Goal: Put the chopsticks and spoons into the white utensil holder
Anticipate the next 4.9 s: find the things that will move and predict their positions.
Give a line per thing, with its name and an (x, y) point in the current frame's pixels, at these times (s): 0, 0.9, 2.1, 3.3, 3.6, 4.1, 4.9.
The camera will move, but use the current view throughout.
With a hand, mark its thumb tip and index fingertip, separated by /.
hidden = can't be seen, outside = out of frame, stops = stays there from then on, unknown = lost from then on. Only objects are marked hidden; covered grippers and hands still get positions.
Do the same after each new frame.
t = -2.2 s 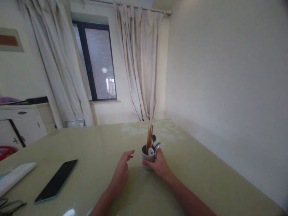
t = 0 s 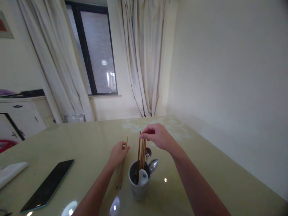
pair of wooden chopsticks: (123, 162) (127, 151) (130, 149) hidden hidden hidden hidden
pair of wooden chopsticks: (144, 153) (144, 153) (137, 135) (128, 151) (129, 151) hidden hidden
pair of wooden chopsticks: (139, 155) (139, 155) (139, 155) (150, 125) (135, 139) (125, 150) (127, 149)
left hand: (129, 146)/(128, 148) (125, 154)/(127, 153) (134, 139)/(136, 138) (125, 154)/(126, 151) (128, 144)/(128, 135) (122, 149)/(124, 151) (130, 152)/(132, 148)
right hand: (140, 136)/(141, 137) (143, 134)/(144, 135) (144, 124)/(147, 126) (168, 110)/(168, 113) (148, 126)/(148, 129) (140, 140)/(139, 140) (138, 149)/(135, 141)

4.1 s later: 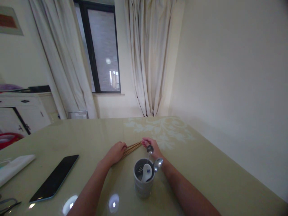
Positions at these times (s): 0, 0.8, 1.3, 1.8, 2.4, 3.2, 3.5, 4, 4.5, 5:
pair of wooden chopsticks: (130, 148) (132, 147) (130, 155) stops
small long-handled metal spoon: (149, 154) (149, 154) (149, 154) (149, 154) (150, 131) (126, 144) (130, 146) stops
large metal spoon: (157, 166) (157, 166) (157, 166) (157, 166) (157, 166) (157, 166) (155, 162) (155, 142) (128, 142) (126, 147)
left hand: (125, 147)/(127, 149) (133, 151)/(135, 146) (134, 152)/(139, 147) (136, 151)/(139, 144) (138, 129)/(143, 127) (122, 146)/(125, 147) (124, 148)/(127, 148) (136, 132)/(139, 131) (124, 142)/(125, 146) (123, 148)/(123, 150)
right hand: (143, 139)/(142, 139) (140, 148)/(138, 140) (139, 149)/(137, 141) (144, 145)/(147, 144) (162, 121)/(161, 123) (156, 175)/(152, 150) (157, 166)/(150, 156) (158, 137)/(155, 137) (146, 159)/(146, 146) (150, 163)/(146, 159)

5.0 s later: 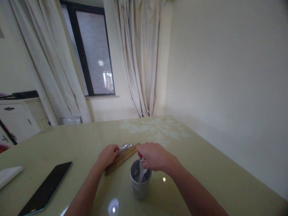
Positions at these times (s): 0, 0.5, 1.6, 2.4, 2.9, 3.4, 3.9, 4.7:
pair of wooden chopsticks: hidden hidden hidden hidden hidden hidden (133, 158) (163, 141)
white ceramic soup spoon: (143, 170) (144, 136) (113, 150) stops
left hand: (119, 150)/(119, 152) (142, 138)/(145, 136) (109, 152)/(109, 152) (121, 163)/(123, 162) (121, 163)/(122, 164) (122, 164)/(123, 165) (123, 164)/(126, 165) (119, 159)/(121, 159)
right hand: (145, 162)/(142, 160) (151, 131)/(150, 133) (153, 149)/(148, 156) (148, 193)/(140, 159) (141, 193)/(140, 168) (148, 190)/(139, 168) (157, 148)/(146, 159) (176, 136)/(171, 135)

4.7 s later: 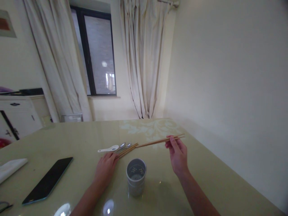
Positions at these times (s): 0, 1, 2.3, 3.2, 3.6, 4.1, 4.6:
pair of wooden chopsticks: (158, 142) (144, 157) (144, 157) (144, 157) (144, 157) (144, 157) hidden
pair of wooden chopsticks: hidden (128, 156) (153, 155) (148, 157) (148, 157) (148, 157) hidden
pair of wooden chopsticks: (125, 151) (125, 151) (124, 153) (136, 159) (177, 140) (151, 156) (143, 158)
left hand: (116, 157)/(118, 158) (118, 162)/(122, 162) (118, 159)/(119, 160) (132, 164)/(137, 162) (111, 155)/(114, 151) (111, 156)/(114, 154) (112, 156)/(114, 156)
right hand: (171, 137)/(167, 137) (156, 148)/(146, 157) (155, 146)/(154, 151) (144, 151)/(142, 154) (181, 134)/(179, 139) (152, 150)/(152, 152) (150, 153)/(151, 148)

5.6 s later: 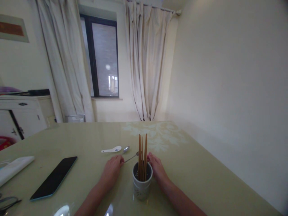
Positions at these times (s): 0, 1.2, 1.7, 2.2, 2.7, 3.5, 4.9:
white utensil holder: (143, 181) (143, 181) (143, 181) (143, 181) (143, 181) (143, 181) (143, 165)
small long-handled metal spoon: (131, 158) (152, 157) (147, 155) stops
large metal spoon: (125, 151) (126, 153) (138, 151) (156, 149) (150, 159) (141, 161) (141, 161)
white ceramic soup spoon: (113, 149) (113, 149) (113, 149) (113, 149) (114, 153) hidden (141, 158)
left hand: (121, 163)/(123, 164) (119, 157)/(120, 158) (140, 164)/(138, 166) (126, 156)/(129, 154) (112, 157)/(113, 156) (139, 164)/(139, 161) (140, 182)/(140, 158)

